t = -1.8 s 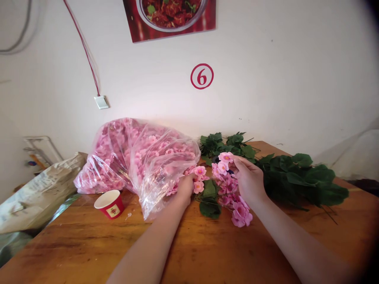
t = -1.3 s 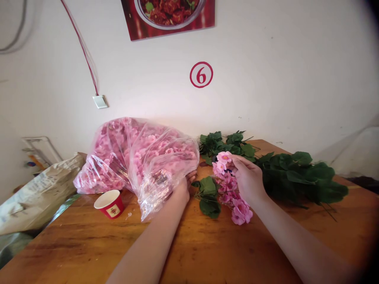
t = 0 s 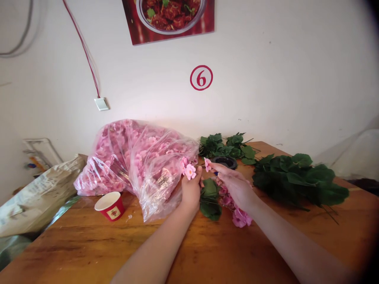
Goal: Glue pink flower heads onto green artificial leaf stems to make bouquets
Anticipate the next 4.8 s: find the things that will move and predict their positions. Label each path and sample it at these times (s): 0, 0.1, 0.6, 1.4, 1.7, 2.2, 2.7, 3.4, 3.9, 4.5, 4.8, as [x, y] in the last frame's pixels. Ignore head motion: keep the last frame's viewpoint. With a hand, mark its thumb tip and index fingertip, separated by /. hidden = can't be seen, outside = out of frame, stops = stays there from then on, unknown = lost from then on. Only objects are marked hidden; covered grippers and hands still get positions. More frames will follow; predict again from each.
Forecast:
small bunch of pink flower heads: [189, 170] [187, 167] [203, 163] [217, 176] [215, 179] [210, 181] [207, 186] [207, 188] [204, 187] [206, 191] [204, 188]
left hand: [202, 168]/[201, 178] [199, 168]/[198, 178] [209, 175]/[210, 181] [219, 188]/[219, 193] [221, 195]/[221, 190] [213, 183]/[218, 179] [218, 185]/[218, 185] [214, 187]/[214, 189] stops
right hand: [219, 173]/[211, 164] [218, 174]/[209, 164] [210, 180]/[202, 174] [216, 180]/[218, 163] [211, 183]/[211, 175] [209, 187]/[208, 167] [212, 182]/[213, 182] [213, 182]/[208, 183] [210, 192]/[205, 192] [214, 185]/[209, 186] [206, 190]/[208, 189]

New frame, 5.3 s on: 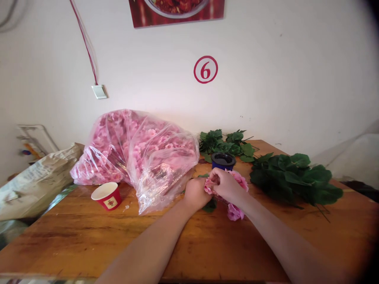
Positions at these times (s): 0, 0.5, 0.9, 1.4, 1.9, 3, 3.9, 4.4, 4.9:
pink flower bouquet with green leaves: [229, 205] [229, 205] [229, 205] [229, 205] [228, 191] [228, 187] [216, 189] stops
small bunch of pink flower heads: [209, 185] [208, 183] [206, 182] [206, 180] [221, 164] [232, 158] [215, 151] [217, 149] [220, 154]
left hand: [212, 187]/[210, 191] [211, 182]/[208, 189] [207, 182]/[206, 188] [206, 182]/[207, 188] [212, 182]/[207, 170] [214, 186]/[210, 187] [211, 187]/[209, 189] stops
right hand: [209, 184]/[210, 180] [209, 183]/[209, 183] [211, 181]/[214, 188] [205, 182]/[211, 188] [222, 165]/[227, 169] [233, 158]/[237, 161] [216, 151]/[219, 152] [218, 150]/[220, 152] [224, 153]/[224, 155]

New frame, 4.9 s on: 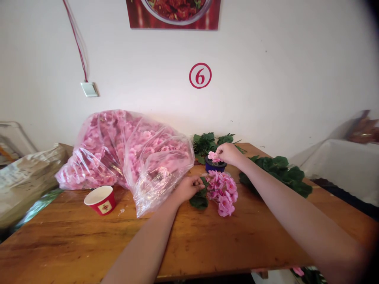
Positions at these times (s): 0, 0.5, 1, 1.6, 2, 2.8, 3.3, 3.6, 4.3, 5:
pink flower bouquet with green leaves: [216, 192] [216, 194] [216, 195] [217, 195] [216, 195] [214, 198] [213, 198] [213, 198] [217, 194] [223, 168]
small bunch of pink flower heads: [214, 157] [216, 171] [214, 176] [214, 176] [212, 176] [214, 179] [211, 179] [210, 179] [212, 173] [205, 151]
left hand: [205, 186]/[202, 188] [205, 189]/[201, 188] [200, 189]/[201, 187] [200, 189]/[201, 186] [201, 189]/[201, 187] [206, 190]/[202, 189] [205, 192]/[202, 191] [204, 191]/[201, 191] [207, 185]/[203, 186] [204, 169]/[199, 172]
right hand: [217, 156]/[217, 158] [216, 173]/[219, 173] [215, 176]/[218, 177] [215, 176]/[218, 177] [214, 177]/[218, 180] [210, 187]/[209, 184] [210, 189]/[214, 189] [209, 189]/[212, 189] [214, 179]/[212, 172] unknown

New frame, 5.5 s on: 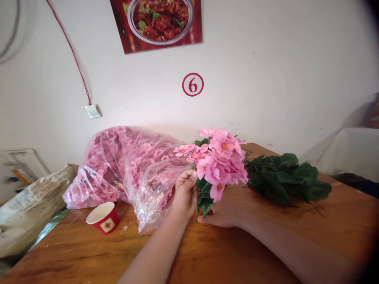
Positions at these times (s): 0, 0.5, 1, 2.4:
pink flower bouquet with green leaves: [217, 166] [194, 156] hidden hidden
left hand: [199, 175]/[200, 176] [191, 174]/[194, 173] [183, 176]/[185, 177] [183, 179]/[184, 179]
right hand: [200, 224]/[196, 218] [201, 207]/[201, 214] [322, 153]/[314, 141] [302, 148]/[292, 144]

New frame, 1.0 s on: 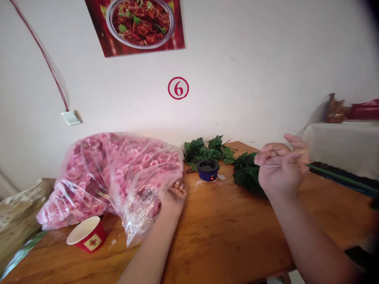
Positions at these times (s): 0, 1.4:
right hand: [286, 150]/[280, 140] [276, 145]/[268, 141]

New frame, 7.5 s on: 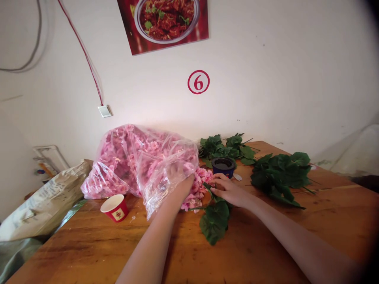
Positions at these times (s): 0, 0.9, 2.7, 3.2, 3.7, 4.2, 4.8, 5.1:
small bunch of pink flower heads: hidden [218, 172] [225, 189] [228, 183] [229, 183] [220, 189] [212, 184] [213, 189]
left hand: [192, 174]/[185, 164] [196, 194]/[197, 175] [219, 201]/[223, 208] [224, 197]/[224, 209] [226, 194]/[224, 205] [220, 197]/[228, 195] [215, 193]/[218, 195] [217, 194]/[220, 197]
right hand: [211, 189]/[208, 185] [224, 170]/[220, 170] [214, 200]/[219, 194] [216, 189]/[218, 181] [218, 183]/[218, 180] [210, 188]/[211, 189] [214, 187]/[207, 178] [216, 185]/[213, 186]

